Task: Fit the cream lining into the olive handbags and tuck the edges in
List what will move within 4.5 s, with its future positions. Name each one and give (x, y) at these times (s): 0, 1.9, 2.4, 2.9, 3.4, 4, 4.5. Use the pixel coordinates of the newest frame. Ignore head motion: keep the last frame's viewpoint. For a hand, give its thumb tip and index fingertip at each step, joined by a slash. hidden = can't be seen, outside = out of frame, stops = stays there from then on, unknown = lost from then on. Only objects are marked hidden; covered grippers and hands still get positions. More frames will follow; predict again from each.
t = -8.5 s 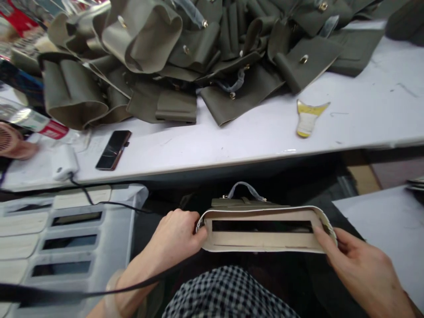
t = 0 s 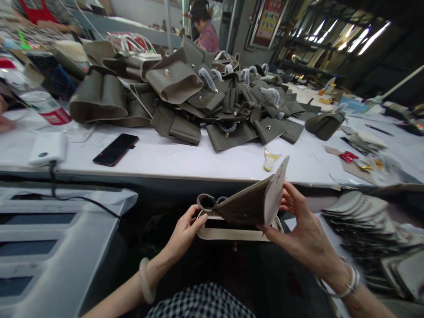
cream lining insert: (266, 196) (236, 222) (236, 224) (243, 227) (240, 219) stops
left hand: (206, 214)/(210, 209) (194, 213)/(205, 212) stops
right hand: (263, 222)/(283, 180) (254, 237)/(231, 214) (245, 242)/(230, 216) (232, 223)/(229, 216) (223, 223)/(217, 213) stops

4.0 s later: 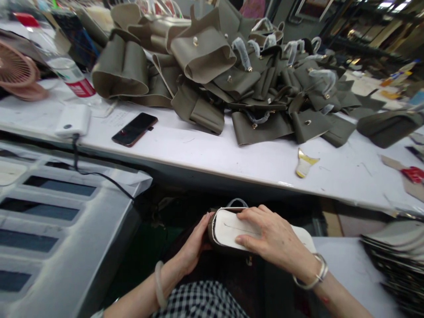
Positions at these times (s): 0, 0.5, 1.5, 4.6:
right hand: (240, 237)/(238, 220) (238, 236)/(239, 221) (241, 239)/(223, 225) (222, 234)/(222, 224)

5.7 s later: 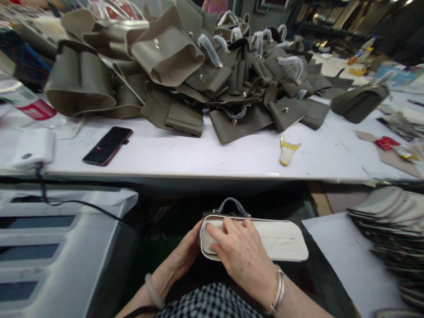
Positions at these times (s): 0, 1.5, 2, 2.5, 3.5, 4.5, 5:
left hand: (199, 228)/(211, 218) (214, 225)/(218, 217) (220, 235)/(225, 226) (226, 237)/(234, 227) (223, 238)/(225, 226) (212, 236)/(199, 247) (198, 235)/(194, 246)
right hand: (214, 242)/(210, 231) (217, 240)/(206, 231) (217, 241)/(206, 227) (216, 241)/(205, 226) (210, 241)/(208, 245) (211, 238)/(211, 244) (218, 235)/(211, 233)

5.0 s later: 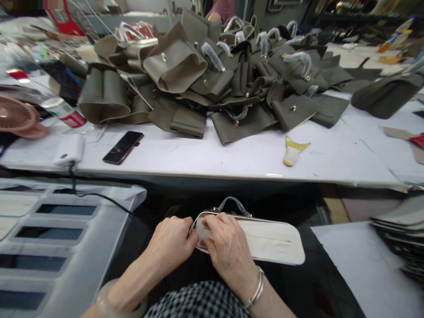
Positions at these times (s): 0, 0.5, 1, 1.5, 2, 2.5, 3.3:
cream lining insert: (251, 239) (252, 241) (247, 238) (243, 237) (243, 236) (244, 237) (247, 236)
left hand: (191, 230)/(187, 240) (196, 229)/(189, 240) (195, 221)/(206, 215) (195, 222)/(206, 213) (195, 223)/(206, 216) (196, 222)/(206, 213) (203, 222)/(207, 209)

